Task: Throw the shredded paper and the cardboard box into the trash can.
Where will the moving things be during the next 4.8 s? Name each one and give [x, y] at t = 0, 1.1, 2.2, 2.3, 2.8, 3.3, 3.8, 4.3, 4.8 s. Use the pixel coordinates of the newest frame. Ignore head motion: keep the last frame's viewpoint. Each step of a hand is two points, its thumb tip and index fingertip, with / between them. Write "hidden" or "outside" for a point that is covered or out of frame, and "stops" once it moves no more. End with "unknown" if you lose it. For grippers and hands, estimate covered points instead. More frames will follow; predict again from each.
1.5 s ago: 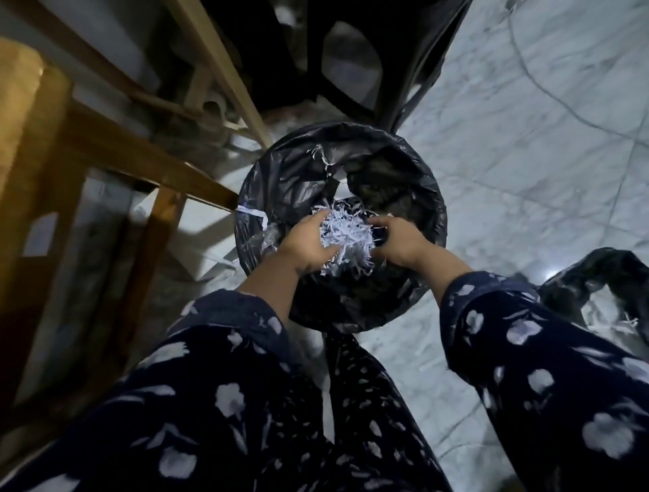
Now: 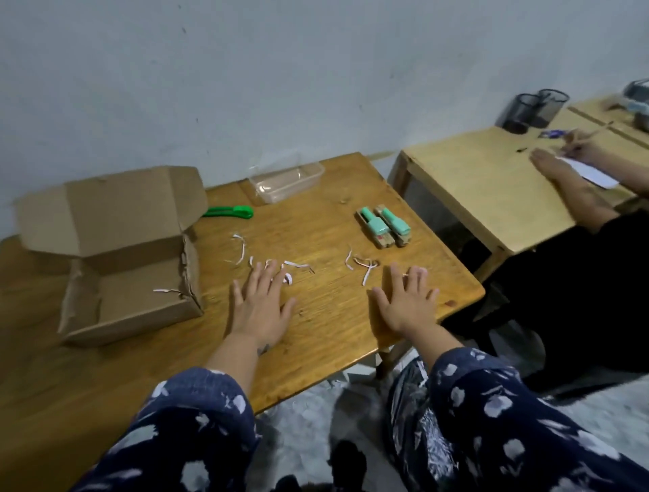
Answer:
small bunch of white paper strips: [297, 266] [291, 257] [299, 287] [295, 287] [301, 306] [451, 313] [517, 407] hidden hidden
left hand: [295, 293]/[282, 263] [268, 279]/[248, 264] [263, 303]/[247, 278] [262, 304]/[247, 278] [263, 301]/[248, 278] [387, 306]/[391, 274] [466, 308]/[467, 277] [469, 304]/[472, 278] [347, 246]/[358, 231]
right hand: [374, 283]/[393, 260] [289, 272]/[279, 271] [297, 300]/[313, 267] [286, 305]/[297, 269] [318, 318]/[308, 306] [481, 330]/[463, 313] [541, 411]/[527, 392] [530, 369]/[516, 355] [403, 269]/[392, 260]

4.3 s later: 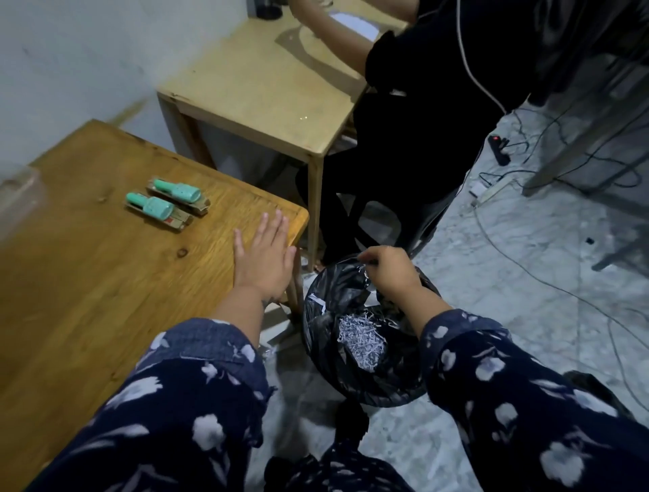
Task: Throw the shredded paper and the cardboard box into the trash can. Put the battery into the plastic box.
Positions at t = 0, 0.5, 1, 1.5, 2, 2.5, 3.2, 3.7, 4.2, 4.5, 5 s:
brown cardboard box: outside outside outside outside outside [103, 323] [402, 291] [378, 323] [363, 331] stops
left hand: [293, 242]/[285, 212] [88, 284]/[98, 251] outside outside outside outside [364, 289]/[364, 265] [358, 331]/[356, 320] [366, 300]/[362, 290] [337, 248]/[336, 239] [85, 241]/[85, 220]
right hand: [372, 263]/[358, 256] [187, 262]/[172, 257] outside outside outside [170, 276]/[165, 232] [444, 283]/[443, 264] [403, 331]/[400, 319] [400, 304]/[388, 297] [367, 242]/[354, 238] [172, 215]/[167, 197]

